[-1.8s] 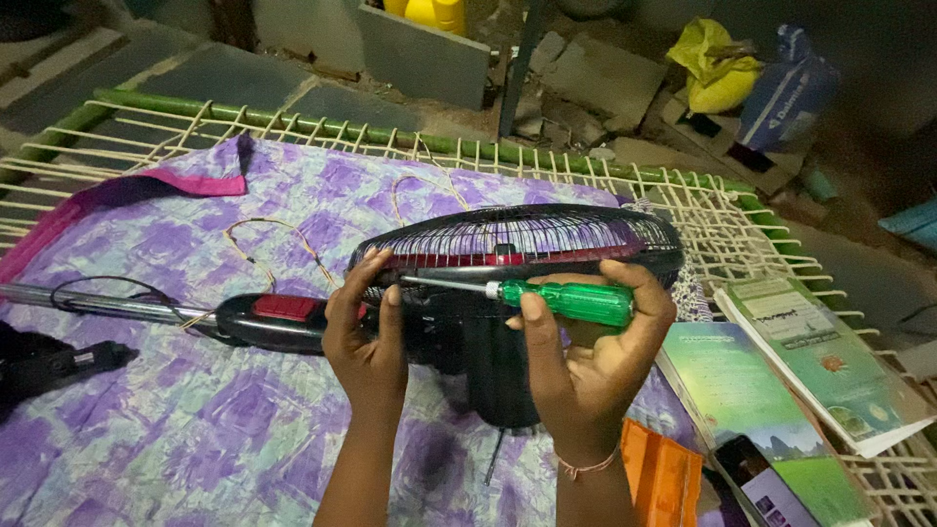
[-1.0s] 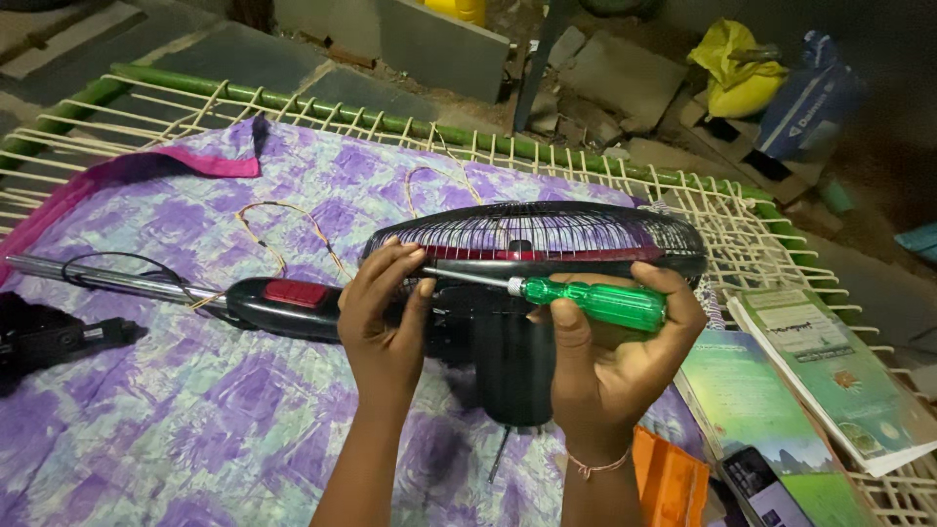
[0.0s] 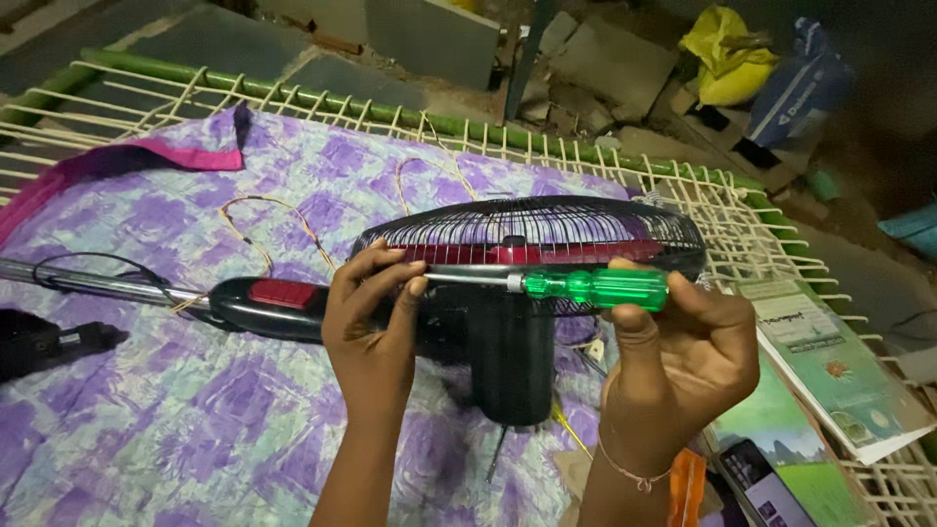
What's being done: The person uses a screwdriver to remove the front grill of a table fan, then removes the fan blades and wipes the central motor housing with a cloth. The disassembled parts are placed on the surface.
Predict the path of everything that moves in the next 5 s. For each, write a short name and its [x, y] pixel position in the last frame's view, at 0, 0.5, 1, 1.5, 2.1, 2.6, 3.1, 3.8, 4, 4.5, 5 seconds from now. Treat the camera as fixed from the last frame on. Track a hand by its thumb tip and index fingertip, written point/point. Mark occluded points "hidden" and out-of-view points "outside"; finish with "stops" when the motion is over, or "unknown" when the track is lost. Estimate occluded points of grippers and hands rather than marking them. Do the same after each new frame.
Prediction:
left hand: [421, 280]/[416, 264] [421, 281]/[416, 265] [419, 280]/[414, 265] [420, 281]/[415, 265] [421, 283]/[407, 256] [419, 285]/[398, 249] [418, 283]/[403, 259] [415, 287]/[409, 270] [416, 285]/[407, 269] [419, 287]/[397, 253] [418, 289]/[402, 264]
right hand: [624, 298]/[669, 293] [619, 303]/[675, 279] [623, 297]/[660, 252] [630, 297]/[693, 278] [631, 298]/[667, 266] [626, 287]/[669, 275] [622, 292]/[663, 266] [618, 299]/[655, 310] [611, 317]/[657, 305] [607, 296]/[640, 261] [606, 296]/[654, 250]

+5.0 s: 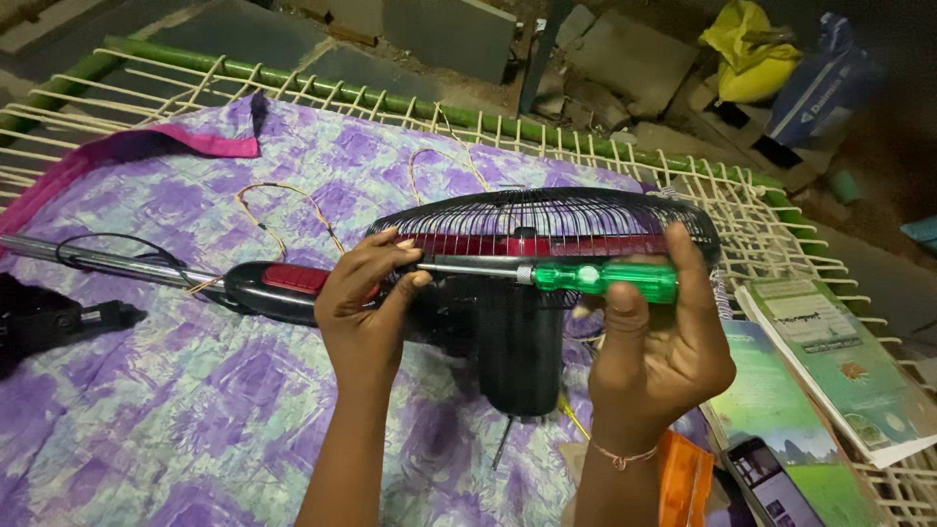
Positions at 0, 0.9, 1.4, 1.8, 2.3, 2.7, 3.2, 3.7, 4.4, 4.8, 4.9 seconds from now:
green-handled screwdriver: [553, 275] [556, 278] [555, 273] [545, 276] [548, 283] [550, 291] [554, 295] [556, 283] stops
black stand fan with red blades: [521, 293] [524, 297] [527, 295] [528, 297] [536, 303] stops
left hand: [427, 276]/[412, 251] [430, 276]/[415, 250] [435, 276]/[424, 258] [419, 272]/[408, 269] [424, 276]/[410, 269] [426, 273]/[410, 267] [433, 275]/[415, 268] [425, 275]/[407, 271] stops
right hand: [617, 282]/[667, 237] [619, 300]/[662, 246] [618, 282]/[677, 245] [622, 281]/[662, 252] [624, 299]/[652, 270] [616, 299]/[637, 287] [606, 301]/[656, 283] [606, 300]/[645, 269] [618, 305]/[649, 284] [624, 302]/[655, 277] [627, 301]/[657, 268]

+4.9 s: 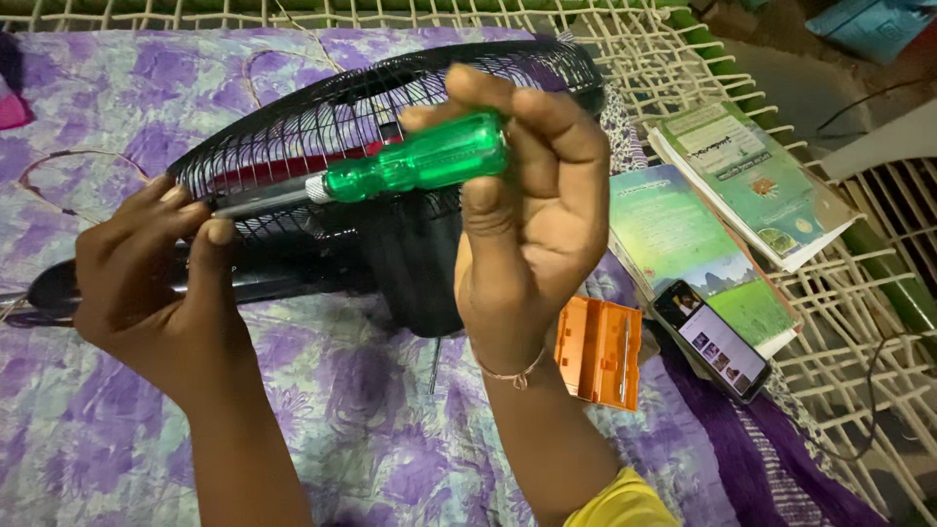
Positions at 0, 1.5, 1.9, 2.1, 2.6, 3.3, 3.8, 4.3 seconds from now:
green-handled screwdriver: [360, 179] [376, 169] [372, 175] [368, 176] [370, 173] [634, 223] [523, 170] [731, 158]
left hand: [225, 211]/[197, 211] [247, 209]/[219, 207] [252, 212]/[216, 202] [251, 217]/[186, 184] [271, 215]/[208, 196] [261, 222]/[211, 224] [330, 262]/[221, 189] [329, 234]/[234, 182]
right hand: [471, 183]/[508, 126] [465, 155]/[529, 114] [450, 170]/[533, 144] [454, 174]/[539, 161] [438, 169]/[534, 158] [724, 160]/[773, 105] [438, 229]/[469, 115] [602, 140]/[702, 77]

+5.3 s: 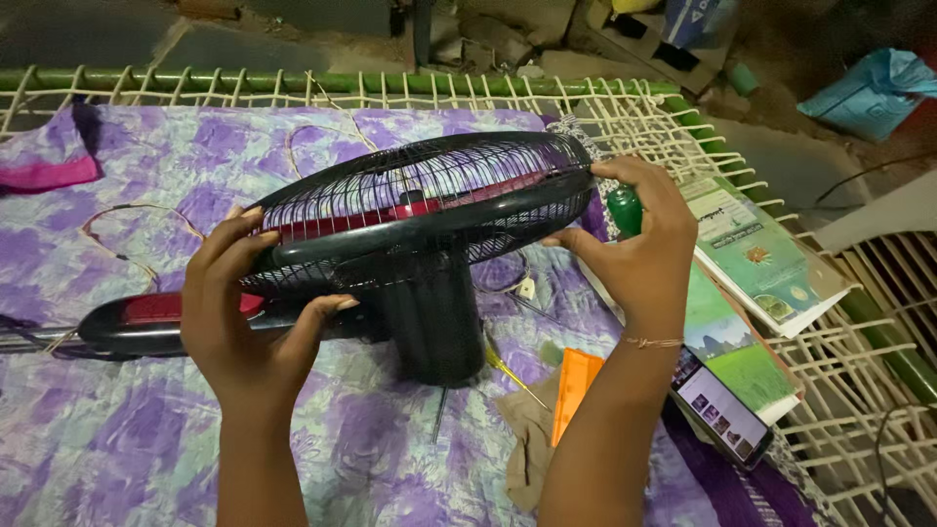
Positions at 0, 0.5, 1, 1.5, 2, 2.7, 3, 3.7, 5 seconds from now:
green-handled screwdriver: [625, 212] [621, 210] [631, 227] [621, 219] [620, 219] [624, 219] [612, 202] [583, 234] [569, 248]
black plastic grill rim ring: [419, 231] [421, 234] [415, 249] [405, 221] [406, 228] [397, 233] [399, 225] [383, 219] [381, 252]
black wire front grill: [414, 167] [418, 168] [422, 178] [414, 167] [417, 165] [415, 167] [416, 165] [424, 159] [445, 171]
left hand: [353, 286]/[271, 235] [348, 297]/[272, 223] [350, 301]/[279, 239] [344, 287]/[236, 206] [341, 280]/[235, 242] [329, 277]/[255, 256] [348, 275]/[258, 240] [313, 291]/[289, 236] [343, 274]/[248, 185]
right hand: [545, 232]/[601, 169] [537, 245]/[606, 181] [546, 253]/[616, 209] [530, 236]/[601, 165] [538, 241]/[596, 155] [539, 233]/[595, 180] [524, 236]/[594, 174] [556, 237]/[567, 222] [588, 213]/[555, 231]

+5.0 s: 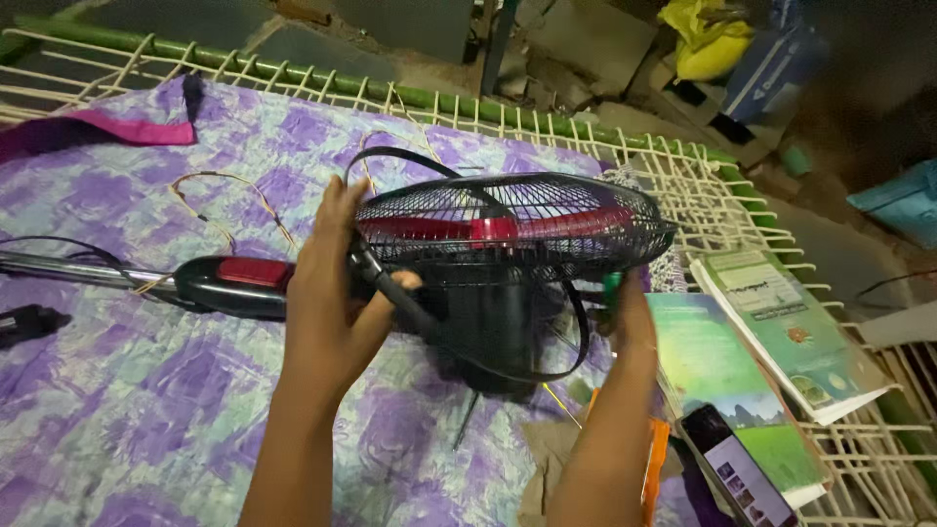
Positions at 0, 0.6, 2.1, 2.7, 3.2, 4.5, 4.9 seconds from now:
green-handled screwdriver: [611, 290] [624, 308] [595, 281] [627, 324] [651, 425] [657, 409] [654, 388]
black stand fan with red blades: [490, 275] [466, 276] [453, 281] [456, 279] [474, 285] stops
black plastic grill rim ring: [468, 265] [600, 168] [82, 163] [59, 167] stops
black wire front grill: [508, 201] [508, 201] [508, 201] [508, 201] [472, 207] [295, 119] [52, 160]
left hand: [418, 278]/[354, 182] [528, 248]/[564, 115] [161, 254]/[144, 238] [308, 283]/[332, 254] [349, 320]/[345, 292] [168, 132]/[176, 120] outside/[30, 217]
right hand: [635, 260]/[599, 270] [669, 270]/[655, 252] [545, 243]/[567, 190] [568, 306]/[568, 269] [577, 411]/[567, 387] [586, 398]/[577, 371] [581, 383]/[574, 347]

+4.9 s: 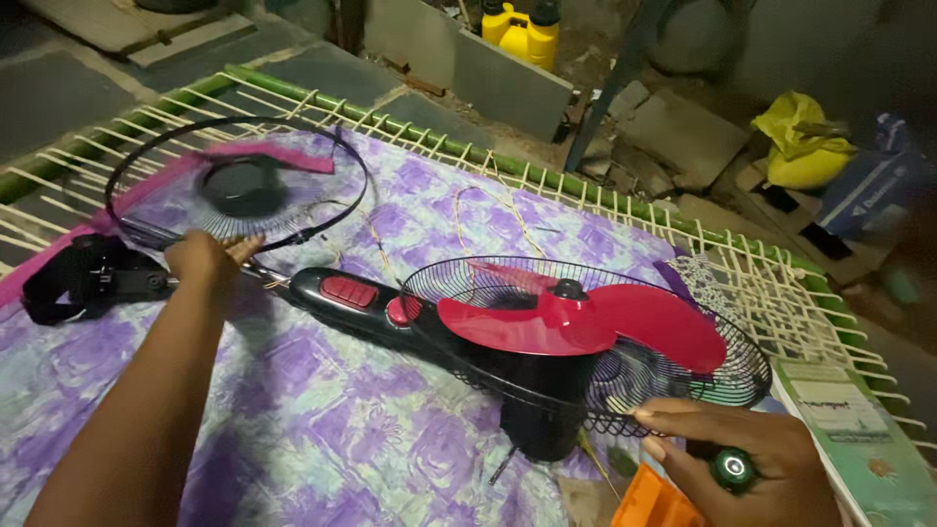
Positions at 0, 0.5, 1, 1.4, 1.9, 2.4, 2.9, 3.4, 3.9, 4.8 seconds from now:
green-handled screwdriver: [731, 470] [741, 454] [749, 436] [784, 479] outside outside outside hidden hidden hidden
black stand fan with red blades: [559, 337] [560, 332] [566, 348] [577, 367] [553, 470] outside [548, 518] [548, 524] stops
black wire front grill: [243, 184] [271, 189] [269, 209] stops
left hand: [198, 216]/[214, 224] [251, 218]/[253, 248] [332, 312]/[324, 276] [347, 352]/[314, 305] [367, 448]/[357, 384] outside/[454, 488] outside/[486, 508] outside/[488, 516] outside/[491, 519] outside/[470, 425]
right hand: [655, 450]/[651, 414] [666, 432]/[666, 407] [685, 435]/[678, 409] [727, 505]/[707, 474] outside outside outside outside outside outside/[561, 525]

